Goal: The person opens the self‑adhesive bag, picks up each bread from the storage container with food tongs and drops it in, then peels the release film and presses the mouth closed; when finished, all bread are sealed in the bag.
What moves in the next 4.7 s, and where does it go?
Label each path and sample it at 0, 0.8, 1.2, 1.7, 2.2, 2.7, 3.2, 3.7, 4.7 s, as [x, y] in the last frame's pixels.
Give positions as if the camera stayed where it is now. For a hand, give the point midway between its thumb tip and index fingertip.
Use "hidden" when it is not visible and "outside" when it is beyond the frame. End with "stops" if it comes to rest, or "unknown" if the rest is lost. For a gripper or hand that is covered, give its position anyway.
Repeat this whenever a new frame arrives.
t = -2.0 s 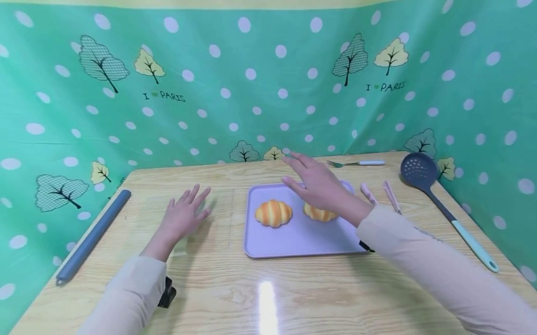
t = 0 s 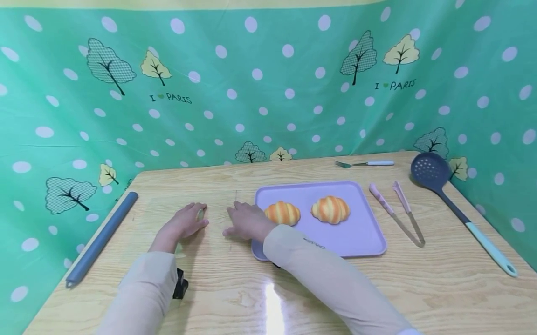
left hand: [201, 215] [201, 215] [208, 221] [200, 221] [199, 222] [196, 219] [190, 215] [187, 209] [182, 200]
right hand: [222, 222] [226, 228] [226, 227] [226, 228] [227, 229] stops

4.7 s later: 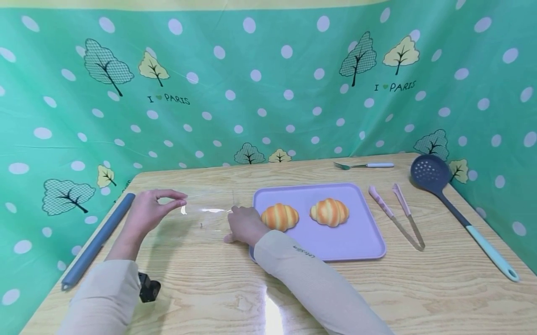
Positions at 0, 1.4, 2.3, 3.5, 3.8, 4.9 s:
left hand: [179, 201] [181, 205] [183, 207] stops
right hand: [225, 234] [225, 232] [231, 211] [318, 178] [346, 176] [401, 206]

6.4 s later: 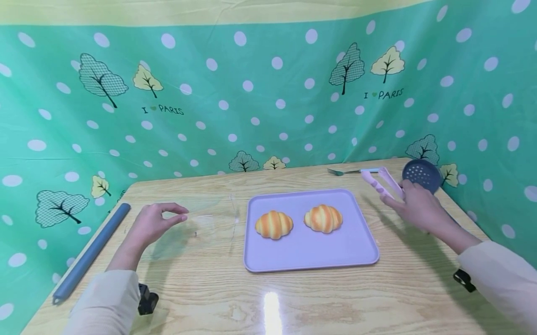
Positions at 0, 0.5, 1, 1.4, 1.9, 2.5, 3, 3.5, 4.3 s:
pink-tipped food tongs: [396, 194] [392, 189] [390, 187] [385, 186] [372, 195] [360, 203] [359, 203] stops
right hand: [391, 190] [385, 190] [383, 187] [375, 186] [357, 198] [346, 208] stops

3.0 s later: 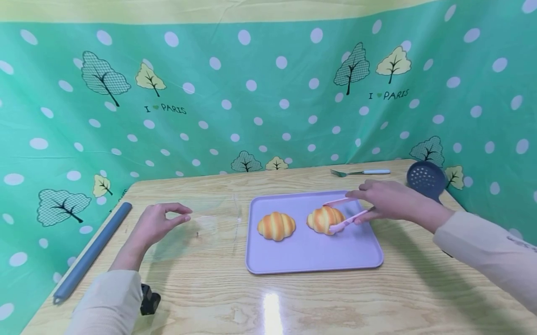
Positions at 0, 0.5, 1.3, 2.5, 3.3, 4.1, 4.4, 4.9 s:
pink-tipped food tongs: [363, 206] [363, 207] [363, 210] [362, 211] [351, 204] [302, 197] [284, 199] [262, 205]
striped croissant: [326, 221] [326, 221] [324, 219] [325, 219] [311, 209] [267, 205] [250, 208] [231, 215]
right hand: [350, 212] [348, 214] [352, 213] [350, 216] [339, 208] [292, 203] [274, 206] [249, 211]

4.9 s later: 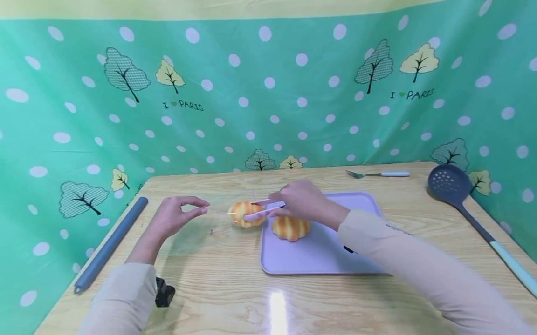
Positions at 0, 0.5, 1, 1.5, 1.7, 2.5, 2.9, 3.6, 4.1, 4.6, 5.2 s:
pink-tipped food tongs: [279, 205] [261, 207] [245, 210] [236, 213] [234, 215] [239, 216] [250, 211] [269, 206] [290, 201] [311, 202] [327, 209]
striped croissant: [247, 214] [231, 216] [216, 220] [208, 227] [206, 229] [206, 232] stops
right hand: [266, 210] [250, 211] [235, 214] [225, 219] [223, 221] [229, 222] [240, 216] [260, 211] [281, 205] [304, 206] [318, 213]

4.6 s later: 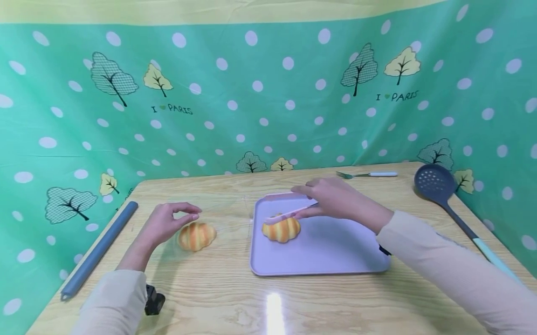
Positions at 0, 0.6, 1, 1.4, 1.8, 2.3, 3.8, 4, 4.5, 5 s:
pink-tipped food tongs: [299, 203] [315, 210] [318, 215] [318, 217] [319, 218] [319, 218] [283, 208] [274, 209] [261, 208] [262, 206]
striped croissant: [281, 228] [281, 228] [281, 228] [281, 228] [283, 227] [282, 227] [245, 213] [238, 214] [225, 213] [226, 211]
right hand: [292, 207] [306, 214] [310, 219] [309, 221] [308, 224] [307, 224] [269, 213] [261, 213] [248, 213] [249, 211]

